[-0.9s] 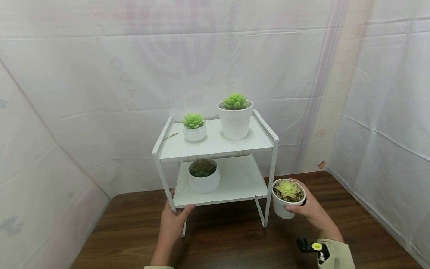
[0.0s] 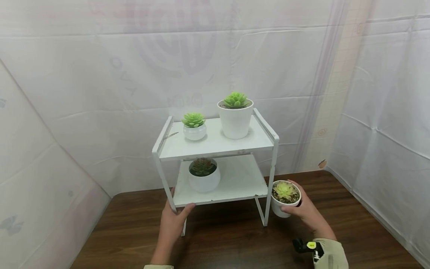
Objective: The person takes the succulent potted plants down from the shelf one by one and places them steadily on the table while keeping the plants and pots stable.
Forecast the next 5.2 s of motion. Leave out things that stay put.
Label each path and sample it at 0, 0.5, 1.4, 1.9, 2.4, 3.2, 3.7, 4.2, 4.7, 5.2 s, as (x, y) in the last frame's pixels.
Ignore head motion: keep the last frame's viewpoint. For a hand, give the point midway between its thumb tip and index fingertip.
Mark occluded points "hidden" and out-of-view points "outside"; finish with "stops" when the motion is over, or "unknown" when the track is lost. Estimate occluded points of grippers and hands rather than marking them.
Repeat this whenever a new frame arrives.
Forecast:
right hand: (281, 194) (279, 196) (276, 199) (275, 200) (275, 201) (275, 201) (276, 199) (279, 197) (280, 194) (281, 191)

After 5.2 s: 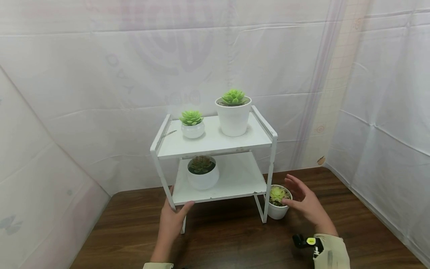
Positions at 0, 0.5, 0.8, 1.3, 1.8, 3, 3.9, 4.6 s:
right hand: (280, 188) (281, 185) (281, 184) (280, 183) (281, 182) (279, 187) (275, 188) (270, 188)

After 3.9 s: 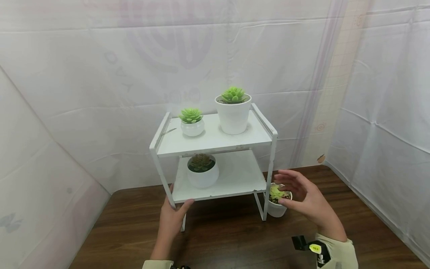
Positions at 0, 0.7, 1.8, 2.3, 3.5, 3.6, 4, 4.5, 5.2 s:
right hand: (275, 187) (270, 187) (261, 185) (255, 184) (250, 183) (250, 183) (246, 183) (243, 183) (240, 181)

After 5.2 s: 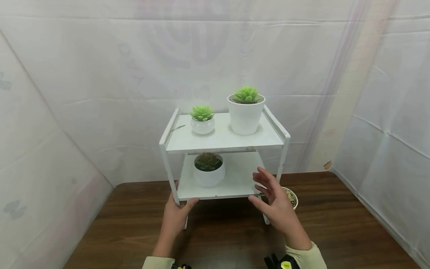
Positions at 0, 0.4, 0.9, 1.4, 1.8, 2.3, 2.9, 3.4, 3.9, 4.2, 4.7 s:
right hand: (248, 183) (244, 182) (240, 179) (235, 176) (234, 173) (229, 170) (223, 168) (219, 167) (216, 166) (213, 165) (212, 164)

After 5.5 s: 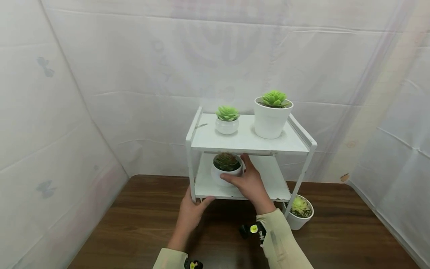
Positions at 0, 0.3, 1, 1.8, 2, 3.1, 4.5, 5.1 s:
reddish-green succulent in round white pot: (226, 169) (227, 169) (227, 168) (226, 168) (227, 168) (231, 173) (239, 186) (245, 193)
right hand: (226, 162) (224, 161) (222, 161) (221, 161) (222, 162) (226, 165) (233, 179) (239, 185)

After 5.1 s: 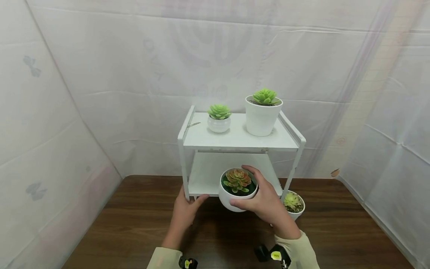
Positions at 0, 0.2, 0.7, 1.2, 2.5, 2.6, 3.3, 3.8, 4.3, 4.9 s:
reddish-green succulent in round white pot: (238, 190) (239, 192) (244, 197) (249, 203) (263, 219) (265, 219) (277, 225) (282, 226) (288, 225) (295, 225)
right hand: (232, 182) (233, 185) (238, 190) (243, 197) (259, 213) (261, 214) (272, 219) (278, 220) (285, 219) (292, 219)

